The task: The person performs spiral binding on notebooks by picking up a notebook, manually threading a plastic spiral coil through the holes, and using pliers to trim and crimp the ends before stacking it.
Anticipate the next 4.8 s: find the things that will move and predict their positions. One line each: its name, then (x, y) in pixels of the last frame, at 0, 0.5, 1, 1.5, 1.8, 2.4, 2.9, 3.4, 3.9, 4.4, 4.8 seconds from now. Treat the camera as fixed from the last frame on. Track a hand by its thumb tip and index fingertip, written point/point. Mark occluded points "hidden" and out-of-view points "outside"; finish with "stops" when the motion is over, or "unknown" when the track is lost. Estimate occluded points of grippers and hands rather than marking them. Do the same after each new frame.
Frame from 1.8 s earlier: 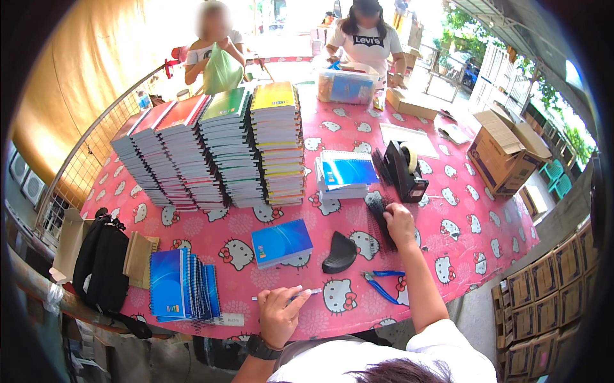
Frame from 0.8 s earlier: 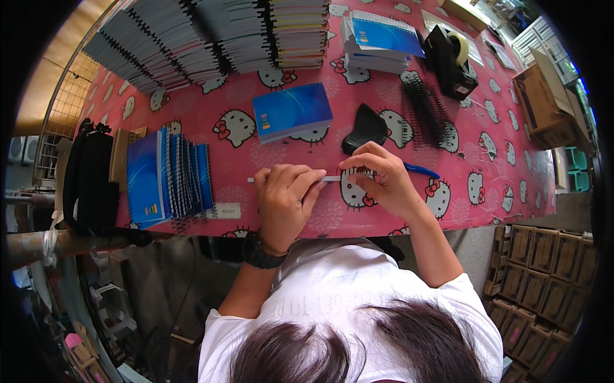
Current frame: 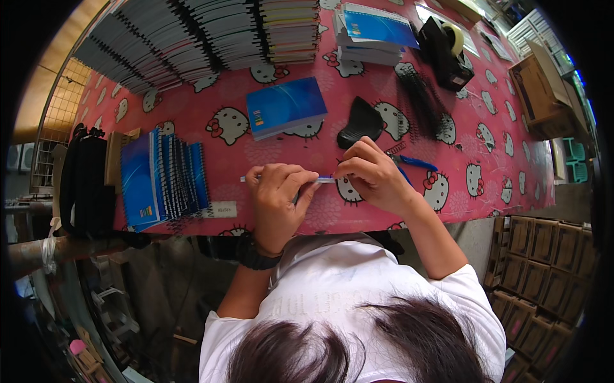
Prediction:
blue notebook: (288, 180) (284, 178) (289, 177) (287, 180) (287, 181) (295, 181) (295, 175) (308, 174) (320, 179) (333, 171) (322, 173)
black curved rubber pad: (361, 124) (361, 124) (359, 127) (349, 146) (353, 172) (333, 166) (325, 173) (316, 154) (312, 143) (377, 115) (377, 115)
black spiral coil: (369, 165) (359, 173) (367, 185) (364, 185) (363, 194) (349, 200) (349, 198) (334, 187) (322, 175) (341, 163) (335, 164)
left hand: (316, 184)/(314, 177) (320, 181)/(315, 168) (327, 188)/(323, 176) (324, 189)/(316, 176) (305, 188)/(299, 177) (312, 189)/(301, 156) (285, 175)/(261, 142) (281, 166)/(278, 147) (285, 164)/(284, 144) (300, 167)/(300, 150) (307, 169)/(307, 157)
right hand: (351, 176)/(338, 173) (344, 178)/(330, 150) (353, 151)/(355, 107) (353, 172)/(338, 141) (379, 190)/(336, 172) (331, 186)/(325, 164) (333, 186)/(318, 165) (325, 169)/(318, 152) (317, 163)/(313, 143) (351, 146)/(358, 111) (314, 174)/(317, 156)

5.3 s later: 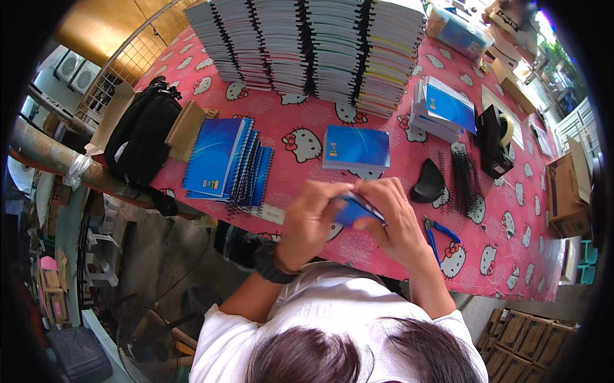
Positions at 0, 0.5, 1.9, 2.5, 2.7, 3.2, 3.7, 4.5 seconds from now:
blue notebook: (352, 209) (211, 159) (216, 153) stops
black spiral coil: (363, 203) (233, 161) (238, 157) stops
left hand: (334, 196)/(334, 180) (231, 117)/(235, 112) (358, 163)/(360, 150) (359, 164)/(361, 151) (358, 161)/(360, 149) (357, 158)/(360, 147) (360, 162)/(360, 149) (361, 162)/(367, 152)
right hand: (355, 216)/(365, 186) (377, 218)/(381, 195) (382, 215)/(381, 202) (382, 200)/(381, 186) (387, 195)/(387, 180) (390, 182)/(391, 168) (387, 173)/(390, 154) (371, 174)/(385, 140)

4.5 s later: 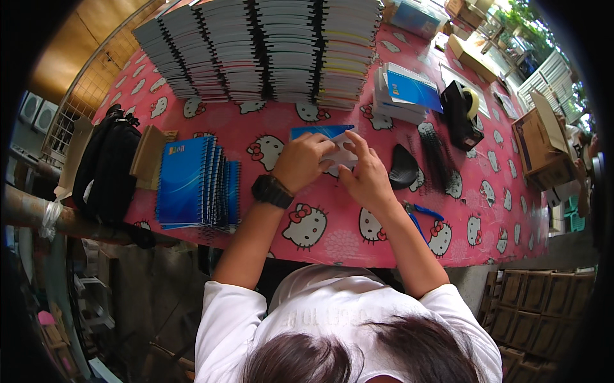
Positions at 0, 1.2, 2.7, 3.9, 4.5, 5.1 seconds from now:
blue notebook: (323, 140) (324, 141) (323, 200) (322, 202) (328, 217) (325, 221)
black curved rubber pad: (403, 167) (403, 167) (403, 167) (394, 168) (384, 228) (370, 208)
black spiral coil: hidden hidden (395, 204) (385, 220) (381, 239) (373, 243)
left hand: (330, 160)/(334, 149) (331, 159)/(338, 140) (351, 206)/(357, 199) (360, 223)/(359, 210) (349, 230)/(355, 201) (336, 225)/(313, 180)
right hand: (343, 170)/(351, 133) (355, 150)/(367, 124) (387, 205)/(379, 193) (387, 191)/(392, 157) (390, 253)/(370, 224) (366, 233)/(360, 204)

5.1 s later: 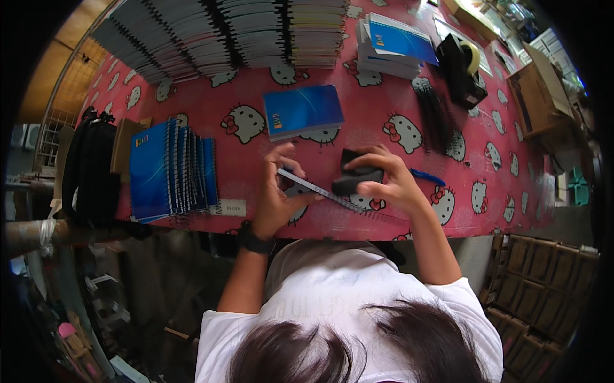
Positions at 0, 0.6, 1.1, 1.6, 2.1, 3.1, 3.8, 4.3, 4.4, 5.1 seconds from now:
blue notebook: (312, 189) (322, 187) (326, 190) (349, 185) (313, 185) (143, 169) stops
blue notebook: (302, 109) (302, 109) (302, 109) (302, 109) (302, 109) (304, 104) (304, 104) (299, 150) (295, 169) (296, 171)
black curved rubber pad: (357, 173) (335, 169) (336, 161) (380, 139) (380, 139) (372, 141) stops
black spiral coil: (366, 211) (349, 197) (338, 193) (362, 176) (322, 180) (161, 166) stops
left hand: (323, 194)/(292, 145) (327, 194)/(302, 170) (328, 191)/(304, 172) (349, 179)/(334, 168) (332, 180)/(315, 167) (319, 126)/(319, 106) (315, 108)/(316, 96) (317, 178)/(330, 153) (312, 173)/(322, 149) (323, 186)/(341, 177)
right hand: (354, 202)/(348, 168) (334, 197)/(335, 164) (329, 187)/(334, 151) (343, 185)/(348, 160) (328, 194)/(322, 166) (360, 151)/(355, 141) (346, 147)/(344, 131) (337, 155)/(332, 139) (334, 175)/(327, 158) (434, 97)/(435, 90)

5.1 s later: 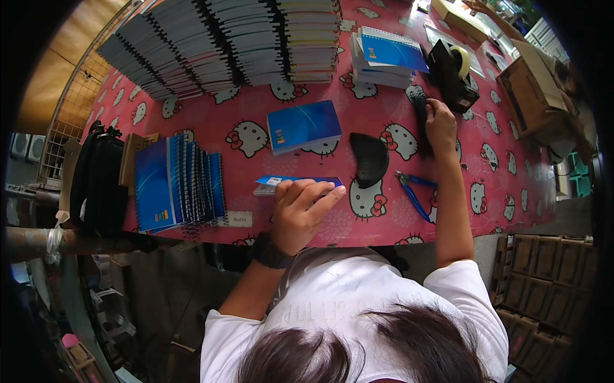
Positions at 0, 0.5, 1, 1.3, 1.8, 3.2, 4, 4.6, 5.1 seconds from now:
blue notebook: (298, 185) (300, 180) (299, 180) (299, 180) (300, 177) (311, 197) (311, 197) (322, 194) (336, 186)
black curved rubber pad: (369, 158) (369, 158) (369, 158) (369, 158) (369, 158) (366, 205) (341, 196) (339, 180) (377, 140)
black spiral coil: (427, 124) (368, 173) (372, 171) (374, 178) (368, 176) (373, 220) (356, 218) (346, 201) (340, 178)
left hand: (324, 198)/(340, 189) (329, 181)/(333, 175) (328, 181)/(331, 175) (326, 181)/(330, 173) (331, 181)/(333, 169) (333, 211)/(333, 173) (314, 203)/(295, 171) (316, 197)/(302, 180) (323, 186)/(308, 170)
right hand: (427, 106)/(427, 99) (367, 177)/(360, 165) (370, 171)/(361, 162) (369, 186)/(356, 174) (359, 183)/(344, 164) (373, 199)/(357, 186) (359, 212)/(343, 190) (346, 193)/(334, 174) (371, 160)/(378, 132)

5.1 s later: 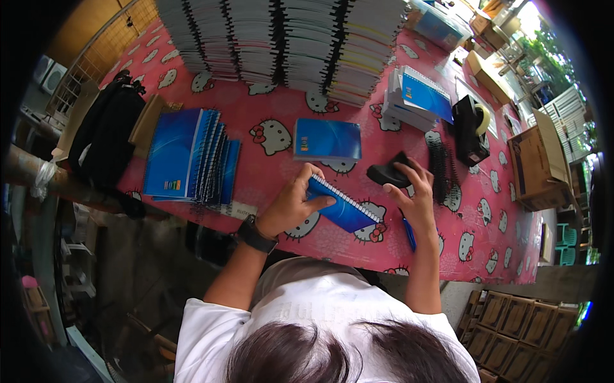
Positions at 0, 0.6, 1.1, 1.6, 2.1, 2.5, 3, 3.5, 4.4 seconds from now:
blue notebook: (342, 205) (343, 205) (315, 197) (171, 158) (173, 150) stops
blue notebook: (327, 139) (327, 139) (327, 139) (327, 139) (327, 139) (326, 137) (328, 135) (340, 174) (329, 190)
black spiral coil: (346, 198) (349, 200) (329, 185) (196, 158) (195, 153) stops
left hand: (332, 201)/(322, 183) (343, 206)/(338, 194) (294, 186)/(283, 168) (191, 101)/(192, 84) (332, 161)/(336, 142) (332, 160)/(332, 145) (334, 143)/(334, 132) (328, 197)/(339, 173) (336, 199)/(356, 192)
right hand: (381, 189)/(393, 164) (341, 206)/(353, 190) (336, 208)/(345, 170) (360, 204)/(361, 186) (358, 219)/(357, 205) (361, 220)/(360, 208) (348, 187)/(350, 168) (365, 180)/(362, 167) (434, 155)/(437, 149)

